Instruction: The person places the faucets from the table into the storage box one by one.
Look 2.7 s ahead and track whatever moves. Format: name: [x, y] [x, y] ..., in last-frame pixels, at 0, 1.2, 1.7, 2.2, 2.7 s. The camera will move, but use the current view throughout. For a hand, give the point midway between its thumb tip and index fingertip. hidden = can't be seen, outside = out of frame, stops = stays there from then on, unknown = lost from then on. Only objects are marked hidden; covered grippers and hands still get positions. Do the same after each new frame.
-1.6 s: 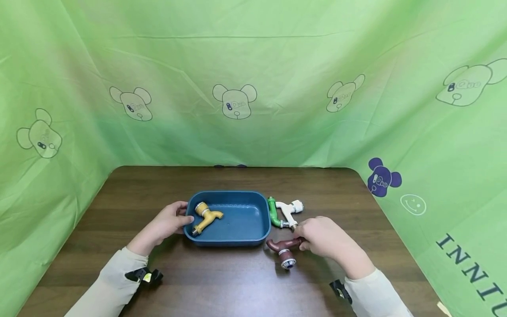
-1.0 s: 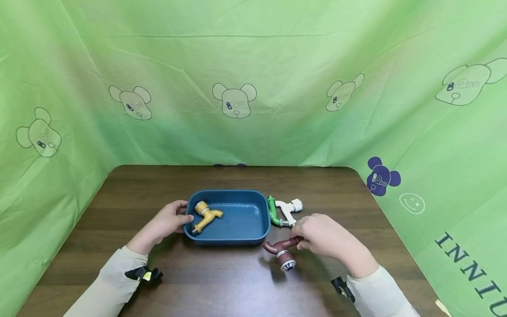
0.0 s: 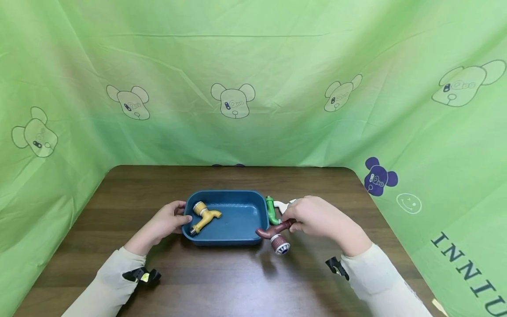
dark red faucet: [275, 232] [259, 213] [250, 211] [245, 209] [237, 206]
right hand: [302, 229] [285, 208] [274, 205] [269, 203] [261, 198]

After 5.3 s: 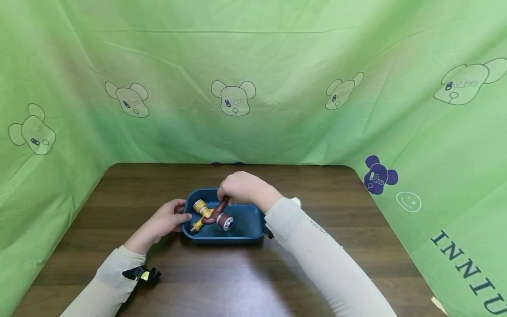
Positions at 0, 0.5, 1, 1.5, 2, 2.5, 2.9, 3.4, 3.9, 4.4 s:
dark red faucet: [218, 213] [217, 215] [215, 216] [214, 218] [213, 220] [213, 222] [212, 222] [211, 223] stops
right hand: [240, 203] [239, 203] [236, 205] [236, 208] [235, 210] [235, 211] [234, 210] [234, 212] stops

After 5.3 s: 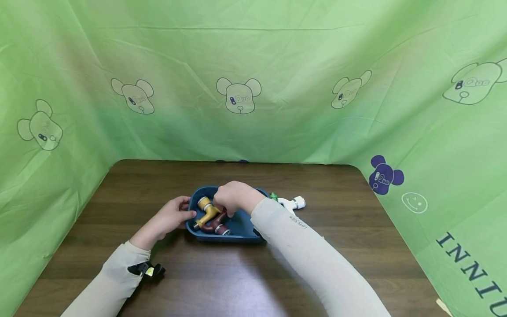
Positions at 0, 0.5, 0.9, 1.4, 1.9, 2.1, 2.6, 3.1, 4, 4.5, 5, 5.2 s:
right hand: [240, 214] [241, 214] [241, 214] [241, 213] [240, 212] [239, 210] [241, 208] [249, 201] [268, 197] [276, 199] [285, 201] [287, 202]

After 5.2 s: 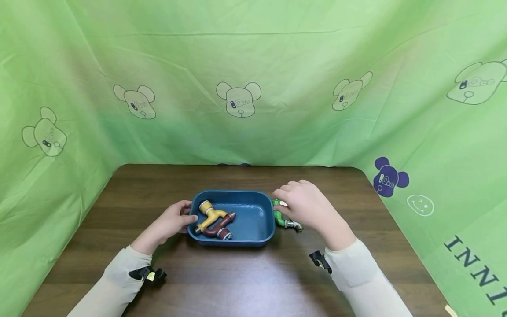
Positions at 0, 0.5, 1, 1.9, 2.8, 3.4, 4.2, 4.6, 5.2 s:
white faucet: [296, 224] [296, 224] [296, 224] [296, 224] [296, 224] [296, 224] [292, 208] [294, 209] [298, 208]
right hand: [288, 205] [296, 208] [303, 210] [314, 209] [315, 213] [312, 218] [312, 224] [310, 227] [317, 226]

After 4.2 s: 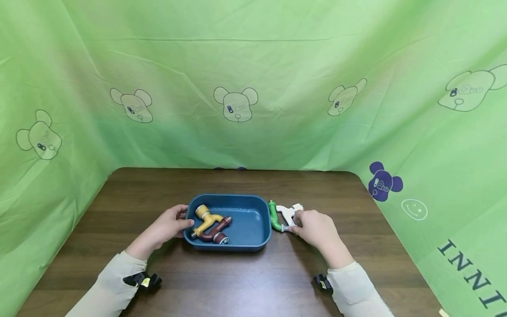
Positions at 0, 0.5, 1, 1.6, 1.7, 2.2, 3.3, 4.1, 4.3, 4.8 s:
right hand: [308, 228] [306, 230] [313, 230] [315, 230] [315, 229] [316, 228] [314, 224] [316, 220] stops

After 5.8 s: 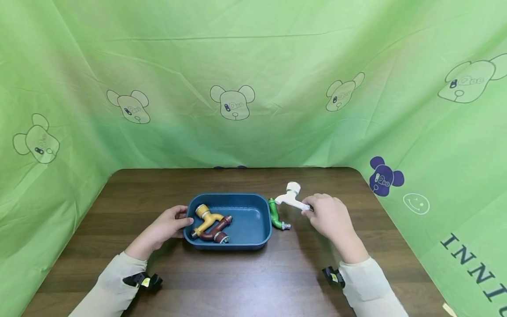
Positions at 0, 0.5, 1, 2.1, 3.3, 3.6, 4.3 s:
white faucet: [289, 198] [287, 198] [286, 198] [281, 199] [268, 202] [265, 201] [260, 205]
right hand: [316, 209] [315, 208] [314, 208] [310, 207] [297, 208] [295, 207] [290, 208]

